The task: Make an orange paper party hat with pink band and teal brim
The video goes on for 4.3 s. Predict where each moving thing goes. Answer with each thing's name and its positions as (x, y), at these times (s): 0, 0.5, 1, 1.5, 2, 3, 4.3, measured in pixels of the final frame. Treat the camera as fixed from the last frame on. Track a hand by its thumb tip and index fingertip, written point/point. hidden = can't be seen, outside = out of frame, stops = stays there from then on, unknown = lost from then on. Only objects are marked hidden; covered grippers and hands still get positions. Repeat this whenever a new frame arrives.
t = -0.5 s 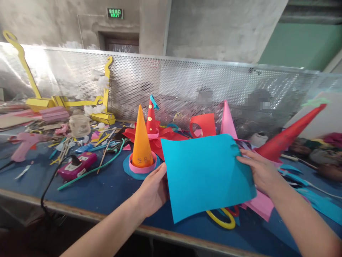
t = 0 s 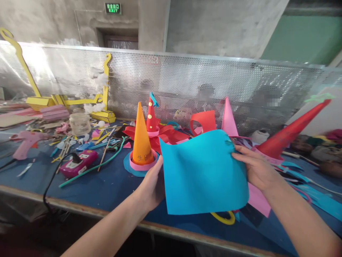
large teal paper sheet: (203, 173) (201, 174) (195, 181) (198, 186) (196, 182) (196, 184) (202, 181)
left hand: (165, 155)/(180, 158) (167, 159)/(170, 161) (171, 164)/(170, 166) (172, 165)/(170, 169) (170, 164)/(169, 169) (174, 179)/(175, 178) (173, 168)/(166, 171)
right hand: (230, 154)/(229, 148) (224, 155)/(224, 150) (222, 152)/(225, 141) (161, 145)/(166, 147) (158, 146)/(163, 144) (161, 144)/(163, 145) (171, 154)/(169, 157)

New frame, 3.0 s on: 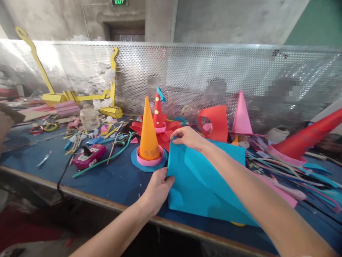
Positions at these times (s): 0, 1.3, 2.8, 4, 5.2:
large teal paper sheet: (204, 183) (210, 179) (204, 168) (195, 110) (206, 151)
scissors with yellow and red handles: (238, 224) (238, 224) (238, 224) (214, 191) (231, 190)
left hand: (181, 177)/(182, 175) (181, 165)/(173, 168) (177, 176)/(182, 168) (178, 142)/(177, 125) (182, 175)/(179, 154)
right hand: (167, 141)/(169, 141) (178, 151)/(176, 153) (176, 122)/(174, 123) (222, 199)/(218, 190) (225, 186)/(219, 182)

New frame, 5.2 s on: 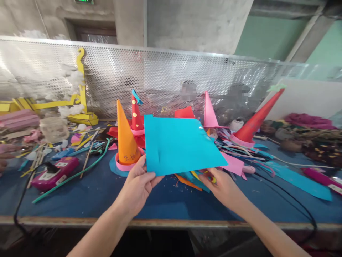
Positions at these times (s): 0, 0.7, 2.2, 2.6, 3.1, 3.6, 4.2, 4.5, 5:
large teal paper sheet: (181, 146) (202, 156) (190, 179) stops
black and green utility knife: hidden hidden hidden hidden (92, 133) (140, 193) (179, 209) (193, 207) (201, 186)
left hand: (160, 172)/(157, 152) (167, 169)/(163, 162) (107, 141)/(105, 138) (110, 146)/(108, 143) (98, 141)/(95, 138) (120, 213)/(124, 201) (164, 196)/(173, 176) (148, 172)/(148, 174) (164, 192)/(170, 182)
right hand: (199, 174)/(195, 172) (194, 182)/(191, 171) unknown

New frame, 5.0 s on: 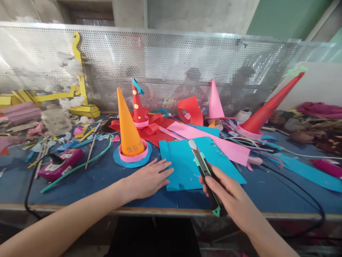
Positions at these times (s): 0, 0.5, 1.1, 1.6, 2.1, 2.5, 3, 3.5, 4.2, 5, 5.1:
large teal paper sheet: (191, 166) (191, 166) (188, 155) (190, 156) (185, 155) (181, 172) (167, 185) (164, 190) (167, 198) (175, 196) (173, 198)
black and green utility knife: (206, 178) (165, 131) (178, 112) (187, 90) (213, 82) (226, 110) (201, 146) (202, 145) (191, 149) (167, 148) (168, 147)
left hand: (168, 183)/(174, 173) (167, 181)/(172, 171) (168, 136)/(169, 142) (170, 133)/(170, 139) (147, 119)/(145, 128) (157, 128)/(155, 128) (152, 154)/(149, 152) (153, 153)/(149, 151) (149, 166)/(144, 172) (160, 158)/(151, 173) (160, 158)/(152, 173)
right hand: (203, 176)/(197, 172) (164, 142)/(167, 138) (169, 119)/(175, 115) (176, 104)/(184, 93) (197, 96)/(208, 87) (205, 122)/(213, 116) (192, 156)/(193, 150) (192, 156)/(192, 150) (186, 162)/(184, 158) (163, 163)/(168, 162) (162, 163)/(168, 163)

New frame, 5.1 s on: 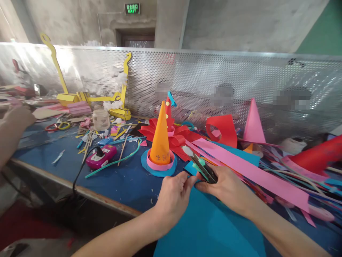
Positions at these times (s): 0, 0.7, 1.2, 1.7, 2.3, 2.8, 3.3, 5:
orange party hat with pink band and teal brim: (160, 144) (160, 144) (160, 144) (160, 144) (160, 144) (161, 137) (183, 144) (185, 153)
large teal paper sheet: (207, 228) (205, 219) (185, 214) (184, 215) (188, 217) (187, 224) (184, 211) hidden
black and green utility knife: (203, 167) (214, 172) (224, 170) (234, 174) (245, 185) (234, 193) (230, 185) hidden
left hand: (194, 177)/(184, 191) (189, 174)/(179, 188) (167, 163)/(155, 177) (176, 173)/(173, 169) (179, 165)/(174, 168) (170, 143)/(158, 126) (190, 151)/(186, 136) (170, 123)/(166, 114)
right hand: (195, 183)/(201, 184) (206, 185)/(209, 185) (219, 186)/(217, 182) (219, 184)/(220, 182) (233, 197)/(232, 193) (224, 209)/(225, 207) (221, 201)/(220, 199) unknown

